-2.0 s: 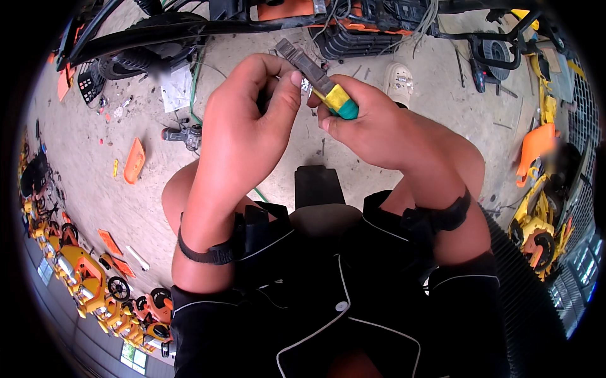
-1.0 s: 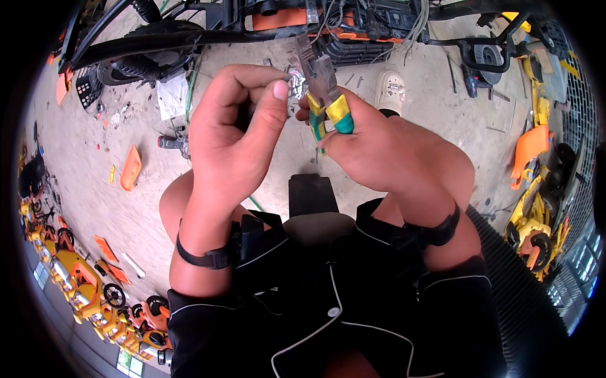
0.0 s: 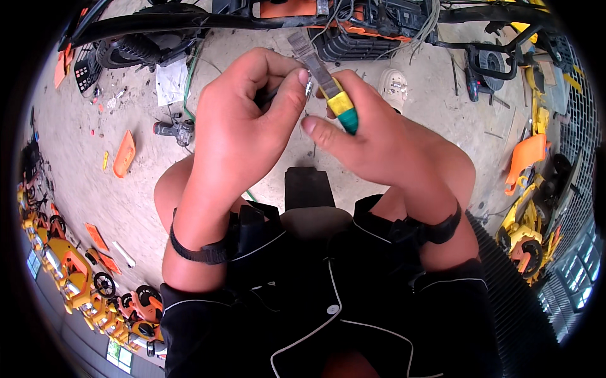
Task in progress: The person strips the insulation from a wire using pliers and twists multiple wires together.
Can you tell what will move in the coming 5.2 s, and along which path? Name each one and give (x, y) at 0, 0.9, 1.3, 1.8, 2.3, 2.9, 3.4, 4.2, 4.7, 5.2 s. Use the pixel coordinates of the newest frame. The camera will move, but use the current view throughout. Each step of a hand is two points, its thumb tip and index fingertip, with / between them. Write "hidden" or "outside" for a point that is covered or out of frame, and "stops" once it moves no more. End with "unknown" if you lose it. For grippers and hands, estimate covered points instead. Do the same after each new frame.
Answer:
pliers with green and yellow handles: (331, 93) (356, 116) (363, 121) (364, 132) (374, 149) (343, 125) (333, 130) (338, 125) (385, 131) (338, 134)
short grey cable with pink cores: (276, 91) (299, 108) (303, 114) (299, 127) (292, 142) (270, 116) (291, 122) (288, 132) (280, 130) (271, 129)
left hand: (305, 81)/(298, 83) (325, 104)/(316, 110) (327, 114)/(319, 116) (322, 127)/(315, 126) (279, 123)/(275, 124) (291, 110)/(288, 112) (308, 118)/(308, 113) (312, 126)/(307, 125) (273, 136)/(272, 138) (292, 125)/(294, 125)
right hand: (323, 125)/(329, 93) (334, 140)/(335, 125) (340, 146)/(343, 132) (337, 153)/(343, 141) (357, 152)/(362, 138) (332, 143)/(313, 129) (322, 149)/(309, 130) (308, 138)/(317, 129) (387, 130)/(382, 125) (326, 149)/(310, 138)

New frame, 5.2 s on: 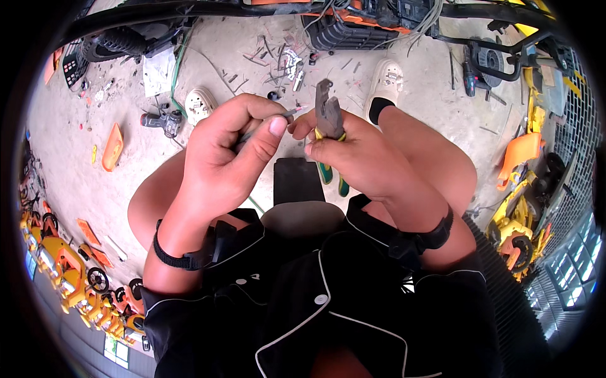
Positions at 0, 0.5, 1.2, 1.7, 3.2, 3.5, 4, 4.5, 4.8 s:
pliers with green and yellow handles: (330, 132) (322, 126) (324, 122) (325, 115) (419, 100) (338, 121) (335, 117) (333, 109) (334, 109)
short grey cable with pink cores: (258, 129) (275, 128) (277, 125) (272, 126) (219, 120) (257, 113) (296, 110) (294, 110) (290, 116)
left hand: (281, 125)/(282, 125) (297, 123)/(296, 121) (296, 120)/(299, 112) (295, 118)/(294, 114) (229, 116)/(232, 116) (280, 110)/(282, 111) (314, 109)/(312, 107) (313, 105)/(311, 97) (313, 113)/(304, 113)
right hand: (317, 148)/(301, 135) (310, 146)/(295, 129) (304, 135)/(298, 121) (292, 119)/(303, 115) (410, 63)/(406, 80) (307, 115)/(309, 123) (314, 133)/(304, 119) (305, 114)/(313, 106) (300, 114)/(310, 119)

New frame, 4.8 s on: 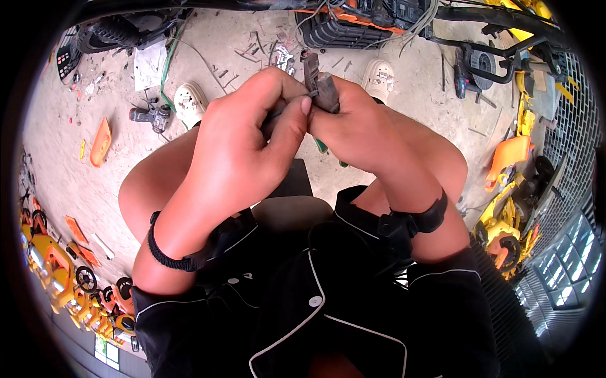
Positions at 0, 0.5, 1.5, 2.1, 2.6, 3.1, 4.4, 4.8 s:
pliers with green and yellow handles: (326, 104) (332, 107) (343, 109) (333, 111) (349, 106) (331, 86) (323, 81) (407, 79)
short grey cable with pink cores: (282, 109) (287, 113) (287, 121) (288, 125) (257, 92) (239, 88) (252, 77) (251, 75)
left hand: (305, 105)/(296, 106) (294, 116)/(295, 117) (304, 124)/(302, 121) (289, 129)/(291, 134) (253, 90)/(277, 96) (240, 52)/(267, 47) (272, 76)/(271, 82) (170, 64)/(180, 62)
right hand: (292, 108)/(302, 113) (293, 111)/(299, 113) (306, 112)/(320, 117) (307, 117)/(317, 121) (325, 83)/(327, 98) (316, 109)/(299, 93) (312, 106)/(300, 87) (385, 89)/(388, 59)

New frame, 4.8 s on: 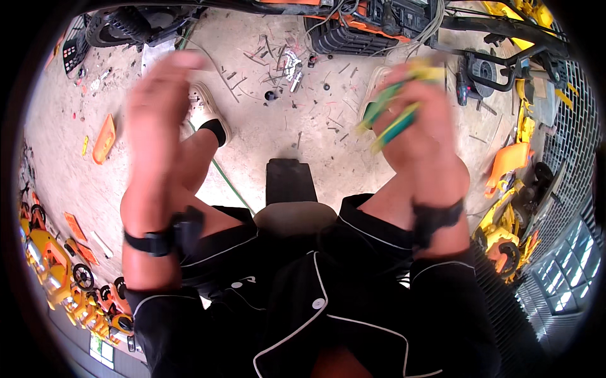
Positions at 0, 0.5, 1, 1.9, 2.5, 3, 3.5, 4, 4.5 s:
pliers with green and yellow handles: (415, 85) (340, 93) (335, 91) (346, 92) (338, 96) (338, 97) (339, 93) (344, 93) (347, 93)
short grey cable with pink cores: (270, 76) (269, 72) (280, 78) (285, 83) (273, 78) (281, 88) (282, 83) (286, 83) (289, 84)
left hand: (190, 60)/(199, 59) (275, 72)/(288, 67) (306, 71)/(312, 65) (298, 79)/(304, 75) (294, 74)/(298, 68) (315, 82)/(319, 71) (310, 79)/(312, 69) (311, 83)/(309, 79) (306, 82)/(311, 76)
right hand: (394, 94)/(396, 66) (336, 121)/(316, 86) (328, 115)/(316, 86) (342, 119)/(328, 97) (320, 129)/(312, 90) (321, 129)/(312, 91) (329, 116)/(320, 99) (328, 112)/(322, 100) (339, 117)/(324, 102)

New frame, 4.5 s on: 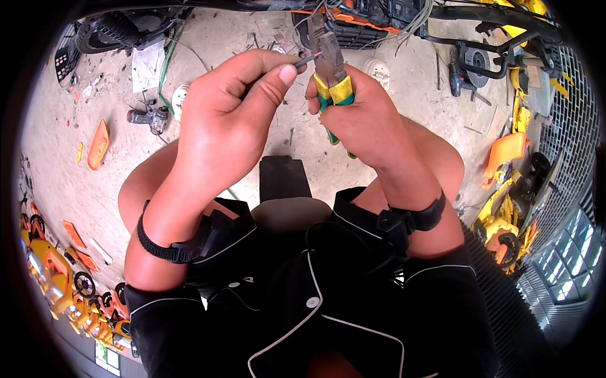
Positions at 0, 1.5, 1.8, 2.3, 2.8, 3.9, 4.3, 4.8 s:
pliers with green and yellow handles: (334, 84) (328, 86) (329, 84) (328, 85) (329, 88) (361, 95) (345, 96) (318, 93)
short grey cable with pink cores: (273, 76) (277, 72) (277, 73) (277, 78) (273, 82) (236, 112) (217, 74) (267, 80)
left hand: (289, 72)/(296, 67) (301, 71)/(303, 65) (298, 69)/(300, 66) (296, 75)/(299, 69) (289, 82)/(292, 78) (241, 108)/(251, 101) (226, 77)/(236, 71) (280, 80)/(284, 70)
right hand: (327, 108)/(311, 93) (322, 119)/(304, 86) (327, 116)/(312, 89) (318, 106)/(311, 98) (326, 113)/(308, 96) (365, 106)/(353, 82) (342, 122)/(328, 95) (318, 122)/(297, 93)

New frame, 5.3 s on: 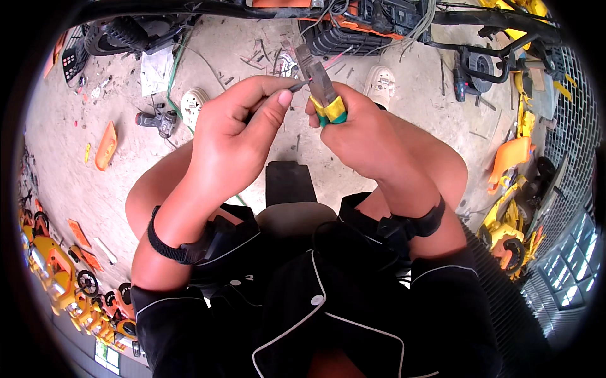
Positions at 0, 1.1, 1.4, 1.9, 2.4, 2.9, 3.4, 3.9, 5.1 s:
pliers with green and yellow handles: (326, 100) (315, 106) (316, 103) (317, 97) (323, 101) (362, 98) (395, 92) (394, 75) (312, 60)
short grey cable with pink cores: (273, 97) (257, 86) (264, 95) (264, 97) (261, 103) (265, 123) (246, 139) (193, 73) (274, 67)
left hand: (287, 99)/(293, 88) (269, 84)/(278, 77) (280, 90)/(284, 79) (279, 94)/(284, 82) (275, 101)/(282, 94) (277, 121)/(284, 113) (247, 134)/(255, 122) (199, 69)/(210, 68) (294, 50)/(297, 60)
right hand: (327, 126)/(312, 111) (315, 136)/(296, 104) (316, 132)/(298, 100) (311, 119)/(300, 107) (322, 124)/(306, 106) (354, 118)/(339, 95) (382, 112)/(373, 88) (380, 96)/(373, 78) (327, 79)/(321, 66)

